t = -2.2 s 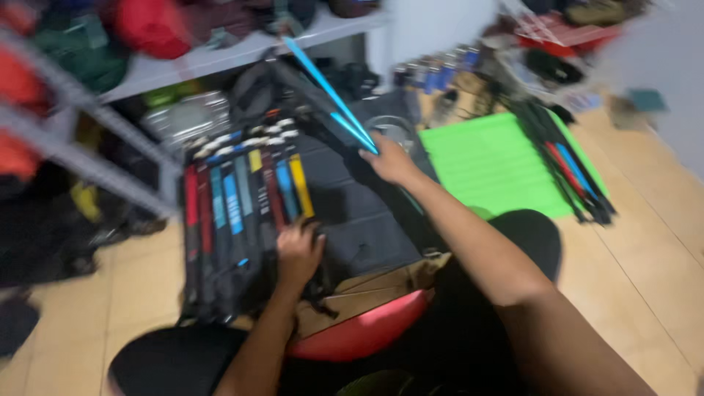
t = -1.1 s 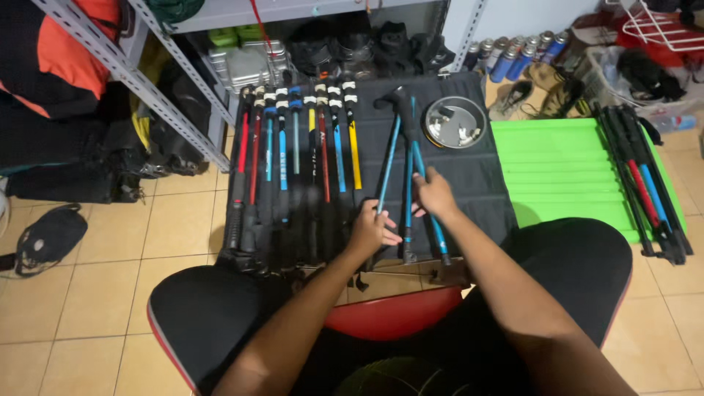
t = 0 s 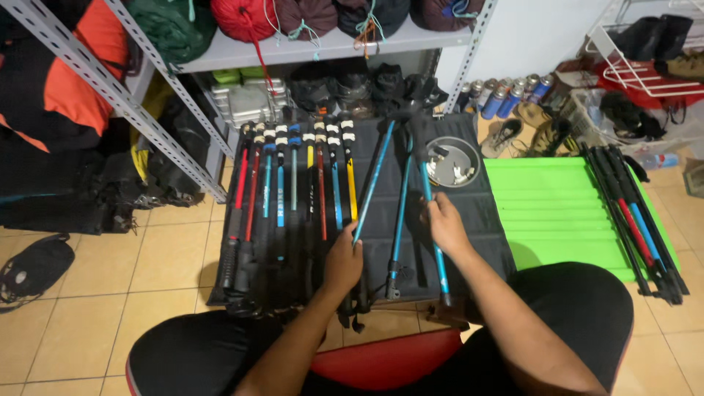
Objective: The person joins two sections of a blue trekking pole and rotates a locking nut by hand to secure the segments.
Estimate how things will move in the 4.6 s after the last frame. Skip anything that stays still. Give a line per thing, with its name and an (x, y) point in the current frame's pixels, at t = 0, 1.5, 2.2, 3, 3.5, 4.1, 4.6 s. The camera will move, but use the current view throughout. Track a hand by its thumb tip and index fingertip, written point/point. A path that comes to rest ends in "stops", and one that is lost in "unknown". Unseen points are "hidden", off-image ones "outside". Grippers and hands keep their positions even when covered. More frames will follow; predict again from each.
blue trekking pole handle section with black grip: (428, 198) (434, 208) (438, 218) (443, 219) (446, 218) (444, 223) (443, 227)
blue pole middle section with black lock: (400, 215) (400, 215) (400, 215) (404, 213) (389, 189) (313, 232) (300, 232)
thin blue pole section with pointed tip: (368, 196) (393, 211) stops
left hand: (359, 242)/(357, 221) (345, 221)/(347, 217) (379, 251)/(377, 235) (403, 248)/(391, 233) (365, 235)/(359, 221) (297, 232)/(297, 232) (338, 236)/(333, 227)
right hand: (428, 204)/(420, 205) (415, 215)/(413, 217) (413, 219)/(407, 206) (417, 221)/(413, 211) (419, 219)/(417, 207) (421, 227)/(423, 219) (414, 232)/(415, 224)

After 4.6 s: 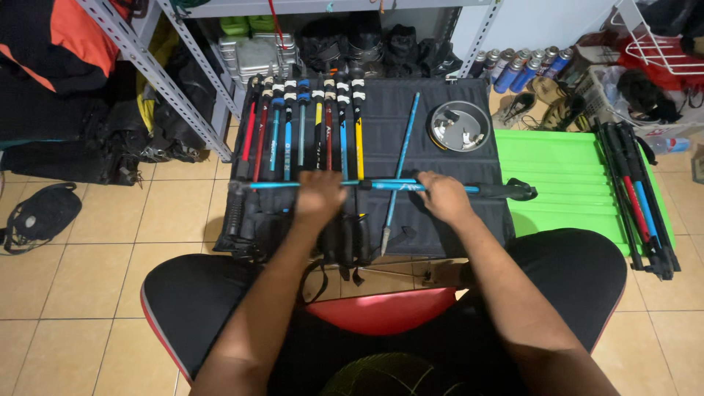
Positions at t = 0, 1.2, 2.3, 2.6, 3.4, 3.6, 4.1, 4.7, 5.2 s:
blue trekking pole handle section with black grip: (449, 188) (460, 180) (487, 176) (480, 183) (505, 176) (498, 182) (471, 188) (461, 192) (465, 188)
blue pole middle section with black lock: (308, 184) (286, 180) (280, 172) (282, 177) (330, 172) (341, 174) (354, 184) (354, 192) (357, 193)
left hand: (344, 192)/(340, 183) (318, 180)/(334, 167) (318, 178)/(333, 172) (331, 184)/(347, 176) (289, 179)/(277, 162) (305, 180)/(293, 151) (346, 184)/(346, 177) (360, 198)/(359, 183) (366, 202)/(366, 183)
right hand: (419, 191)/(421, 185) (428, 177)/(429, 171) (438, 183)/(430, 175) (430, 188)/(422, 180) (449, 181)/(444, 173) (441, 184)/(437, 176) (422, 193)/(416, 184) (413, 199)/(407, 190) (419, 199)/(415, 187)

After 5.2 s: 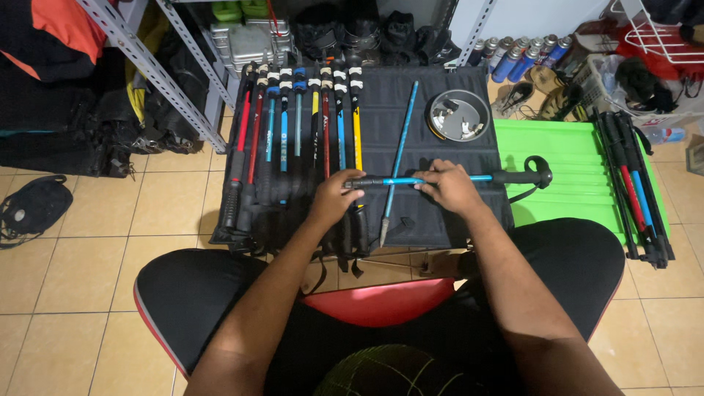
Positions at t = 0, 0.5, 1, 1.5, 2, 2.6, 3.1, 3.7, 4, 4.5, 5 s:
blue trekking pole handle section with black grip: (464, 178) (462, 178) (464, 180) (467, 183) (467, 181) (471, 180) (470, 183) (466, 179) (469, 182) (470, 179) (492, 180)
blue pole middle section with black lock: (355, 184) (356, 185) (358, 187) (358, 187) (358, 188) (358, 186) (360, 185) (358, 180) (361, 185) (364, 181) (392, 142)
left hand: (364, 192)/(364, 174) (365, 193)/(369, 174) (369, 197)/(366, 180) (367, 188)/(364, 182) (363, 194)/(359, 181) (364, 193)/(359, 179) (367, 192)/(363, 180) (357, 188)/(357, 172) (358, 191)/(360, 179) (358, 192)/(354, 169) (400, 188)/(391, 177)
right hand: (418, 189)/(414, 178) (418, 190)/(417, 181) (420, 191)/(422, 183) (418, 195)/(422, 187) (418, 193)/(421, 188) (414, 188)/(407, 180) (410, 190)/(407, 183) (411, 185)/(415, 186) (408, 195)/(405, 178) (413, 188)/(409, 180) (442, 167)/(437, 154)

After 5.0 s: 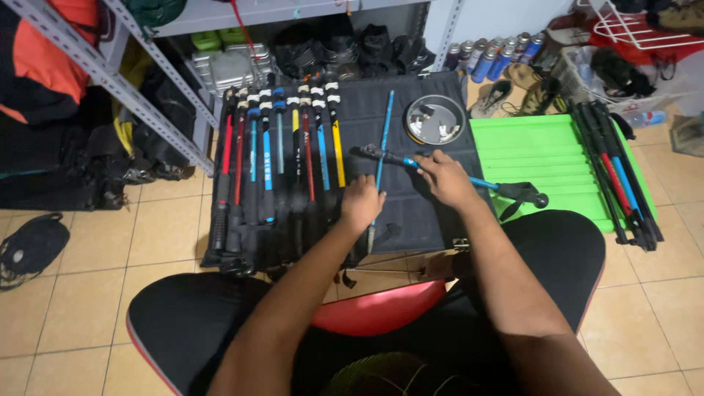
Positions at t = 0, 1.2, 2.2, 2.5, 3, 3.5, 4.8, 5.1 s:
blue trekking pole handle section with black grip: (468, 179) (457, 182) (467, 175) (476, 175) (477, 175) (484, 172) stops
blue pole middle section with black lock: (368, 152) (358, 170) (376, 173) (375, 175) (371, 180) (375, 177) (373, 183) (369, 188)
thin blue pole section with pointed tip: (381, 171) (303, 204) (262, 190) (252, 190) (250, 189) (267, 186) (323, 193) (322, 196)
left hand: (383, 195)/(373, 185) (305, 202)/(302, 180) (322, 188)/(338, 175) (322, 187)/(338, 180) (327, 190)/(345, 181) (334, 189)/(329, 177) (327, 196)/(337, 178) (335, 202)/(342, 181)
right hand: (419, 172)/(413, 159) (404, 183)/(403, 175) (422, 180)/(407, 170) (424, 182)/(408, 173) (418, 188)/(404, 177) (424, 184)/(408, 175) (426, 188)/(408, 177) (419, 191)/(401, 183)

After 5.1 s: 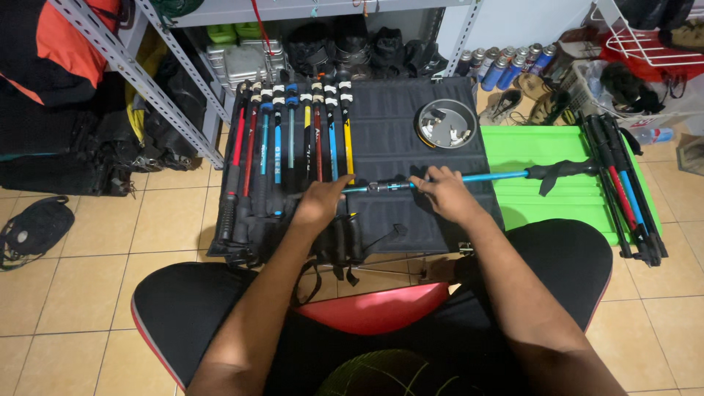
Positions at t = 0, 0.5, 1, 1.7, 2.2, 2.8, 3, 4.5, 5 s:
blue trekking pole handle section with black grip: (495, 176) (503, 169) (510, 165) (512, 172) (514, 188) (509, 200) (503, 206) (509, 194) (503, 203)
blue pole middle section with black lock: (378, 187) (380, 181) (390, 184) (378, 193) (378, 195) (372, 204) (370, 206) (364, 207) (375, 189)
thin blue pole section with pointed tip: (332, 191) (334, 187) (347, 192) (344, 200) (344, 197) (344, 207) (344, 207) (344, 213) (345, 190)
left hand: (344, 198)/(353, 178) (345, 198)/(346, 178) (325, 201)/(325, 202) (329, 210)/(332, 205) (336, 197)/(330, 201) (334, 209)/(332, 213) (334, 207)/(331, 212) (340, 217)/(333, 220) (348, 189)/(351, 186)
right hand: (428, 193)/(410, 183) (427, 187)/(415, 176) (433, 187)/(424, 177) (416, 196)/(410, 186) (407, 203)/(419, 193) (398, 213)/(410, 205) (396, 214)/(406, 205) (392, 214)/(402, 205) (400, 201)/(411, 194)

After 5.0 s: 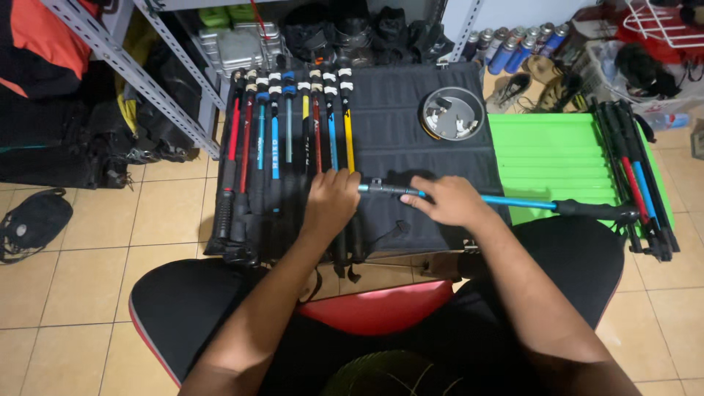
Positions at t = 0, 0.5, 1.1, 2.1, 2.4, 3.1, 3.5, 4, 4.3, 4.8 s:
blue trekking pole handle section with black grip: (515, 202) (499, 199) (478, 186) (479, 184) (481, 180) (468, 181) (467, 179) (481, 180) (482, 179) (476, 180)
thin blue pole section with pointed tip: (347, 188) (342, 185) (334, 192) stops
small white and black clip: hidden hidden hidden hidden hidden hidden (451, 114) (410, 160) (393, 193) (391, 195)
left hand: (350, 186)/(353, 183) (358, 188)/(350, 182) (360, 195)/(368, 183) (369, 197)/(370, 181) (373, 200)/(376, 178) (368, 198)/(373, 180) (370, 198)/(374, 179) (376, 197)/(377, 177) (378, 195)/(384, 179) (376, 196)/(381, 184)
right hand: (405, 200)/(416, 191) (406, 199)/(408, 182) (393, 192)/(394, 188) (388, 198)/(385, 184) (397, 207)/(395, 185) (443, 128)/(447, 110) (460, 118)/(457, 111) (416, 161)/(410, 156) (393, 201)/(389, 191) (390, 200)/(389, 194)

